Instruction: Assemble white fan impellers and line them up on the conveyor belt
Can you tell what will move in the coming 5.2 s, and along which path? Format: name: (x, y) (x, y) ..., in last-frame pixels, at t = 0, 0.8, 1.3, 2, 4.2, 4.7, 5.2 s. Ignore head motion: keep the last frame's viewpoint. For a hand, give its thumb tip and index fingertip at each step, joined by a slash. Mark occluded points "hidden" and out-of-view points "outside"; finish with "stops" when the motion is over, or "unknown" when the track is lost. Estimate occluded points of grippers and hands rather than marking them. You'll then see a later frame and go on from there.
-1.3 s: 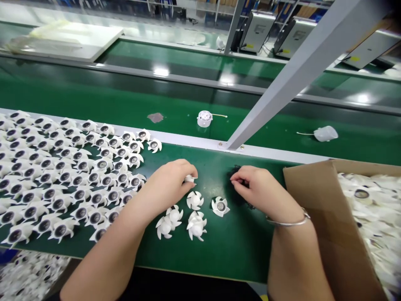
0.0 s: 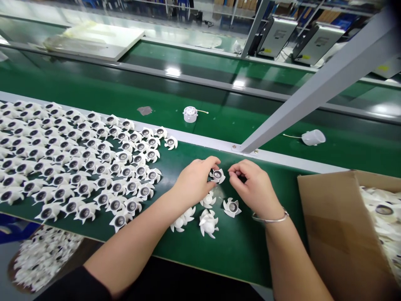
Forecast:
white fan housing with wire: (314, 137) (314, 137) (272, 152) (218, 172) hidden hidden hidden
left hand: (212, 182)/(221, 166) (209, 182)/(219, 166) (212, 184)/(221, 162) (213, 167)/(218, 164) unknown
right hand: (232, 173)/(229, 175) (219, 185)/(219, 186) (271, 132)/(274, 123) (218, 181)/(213, 174) unknown

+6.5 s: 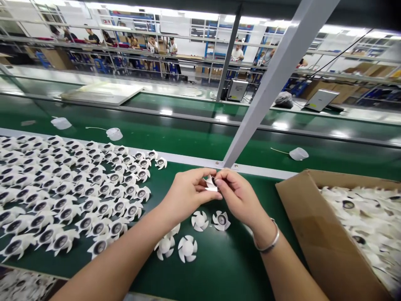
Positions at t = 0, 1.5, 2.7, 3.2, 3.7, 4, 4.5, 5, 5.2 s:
white fan impeller: (211, 183) (202, 188) (205, 187) (203, 190) hidden hidden hidden hidden hidden
white fan impeller: (199, 221) (199, 221) (199, 221) (199, 221) (200, 221) (200, 218) (206, 197) (203, 195) (203, 194)
white fan housing with wire: (299, 154) (253, 147) (213, 184) (206, 189) (164, 127) stops
left hand: (222, 197)/(219, 176) (203, 187)/(202, 172) (202, 173)/(205, 171) (201, 183)/(204, 182) (206, 219)/(208, 201) (201, 226)/(203, 216) (205, 207)/(205, 204) (202, 205)/(204, 191) (203, 205)/(203, 191)
right hand: (218, 180)/(216, 186) (252, 149)/(265, 145) (209, 192)/(208, 184) (203, 198)/(199, 191) (226, 180)/(223, 175) (218, 190)/(214, 194) (216, 188)/(216, 193) stops

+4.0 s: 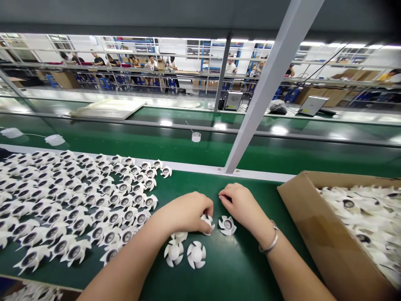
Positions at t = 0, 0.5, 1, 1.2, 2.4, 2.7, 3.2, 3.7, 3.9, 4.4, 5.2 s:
white fan impeller: (207, 223) (211, 203) (208, 201) (208, 199) (211, 200) (211, 200) (211, 200) (211, 200) (211, 200) (211, 200) hidden
white fan impeller: (196, 254) (196, 254) (196, 254) (196, 254) (196, 254) (196, 254) (201, 260) (208, 238) (216, 239) stops
white fan impeller: (180, 236) (180, 236) (180, 236) (180, 236) (182, 232) (192, 212) (200, 207) (196, 234) (196, 234) hidden hidden
white fan impeller: (174, 253) (174, 253) (174, 253) (174, 253) (174, 253) (174, 253) (174, 253) (180, 259) (191, 250) (197, 250) (197, 250)
left hand: (209, 231)/(210, 221) (211, 212)/(211, 209) (208, 211)/(209, 197) (209, 211)/(208, 197) (183, 228)/(186, 210) (187, 221)/(191, 214) (193, 217)/(194, 204) (182, 267)/(188, 257) (184, 267)/(197, 271) (222, 227)/(224, 218) (222, 220)/(220, 214)
right hand: (223, 195)/(219, 200) (221, 193)/(220, 198) (223, 193)/(219, 196) (221, 191)/(220, 196) (228, 221)/(236, 221) (224, 219)/(226, 219) (205, 279)/(208, 256) (215, 253)/(215, 263) (236, 268)/(227, 260) (247, 225)/(243, 224) (227, 217)/(227, 219)

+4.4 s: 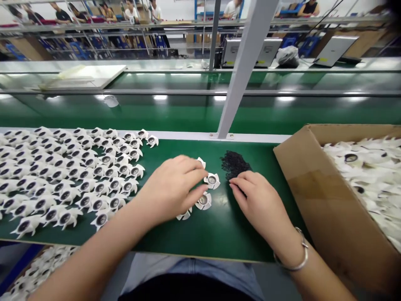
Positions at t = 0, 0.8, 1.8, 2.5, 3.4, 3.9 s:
white fan impeller: (212, 181) (209, 182) (208, 180) (202, 174) hidden hidden
left hand: (205, 188)/(208, 180) (209, 183)/(208, 178) (207, 185)/(207, 176) (205, 205)/(205, 177) (204, 208)/(202, 192) (206, 207)/(202, 192)
right hand: (234, 186)/(231, 186) (214, 180)/(214, 182) (242, 183)/(239, 181) (229, 182)/(231, 187) (207, 194)/(207, 197) (206, 196)/(205, 198)

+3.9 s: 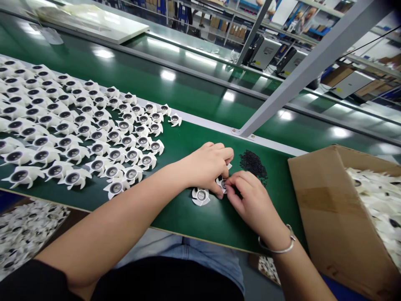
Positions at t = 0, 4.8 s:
white fan impeller: (222, 185) (226, 169)
white fan impeller: (200, 196) (217, 192)
left hand: (226, 197)/(222, 182) (226, 191)/(223, 192)
right hand: (227, 187)/(226, 188) (266, 190)/(261, 193)

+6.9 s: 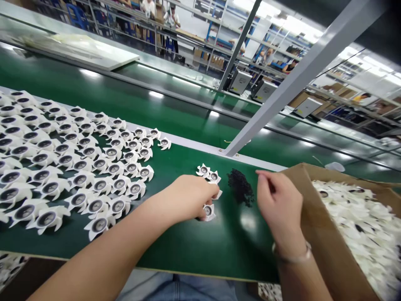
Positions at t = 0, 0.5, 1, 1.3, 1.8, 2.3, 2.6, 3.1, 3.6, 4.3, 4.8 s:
white fan impeller: (203, 171) (203, 171) (203, 171) (205, 164) (205, 162) hidden hidden hidden hidden hidden hidden
white fan housing with wire: (255, 139) (250, 135) (222, 157) (205, 159) (207, 159) (223, 100) stops
left hand: (201, 217)/(213, 201) (243, 228)/(230, 184) (233, 201)/(220, 175) (223, 215)/(213, 184) (224, 197)/(209, 160) (232, 189)/(218, 165) (233, 235)/(231, 181) (232, 216)/(231, 181) (225, 211)/(226, 185) (217, 206)/(216, 185) (211, 196)/(215, 181)
right hand: (255, 178)/(249, 174) (260, 121)/(270, 118) (225, 157)/(231, 155) (211, 165)/(212, 159) (207, 166)/(205, 164) (217, 157)/(223, 136) (221, 161)/(214, 152) (216, 167)/(207, 164) (213, 168)/(207, 166) (209, 169)/(206, 169) (211, 170)/(203, 170)

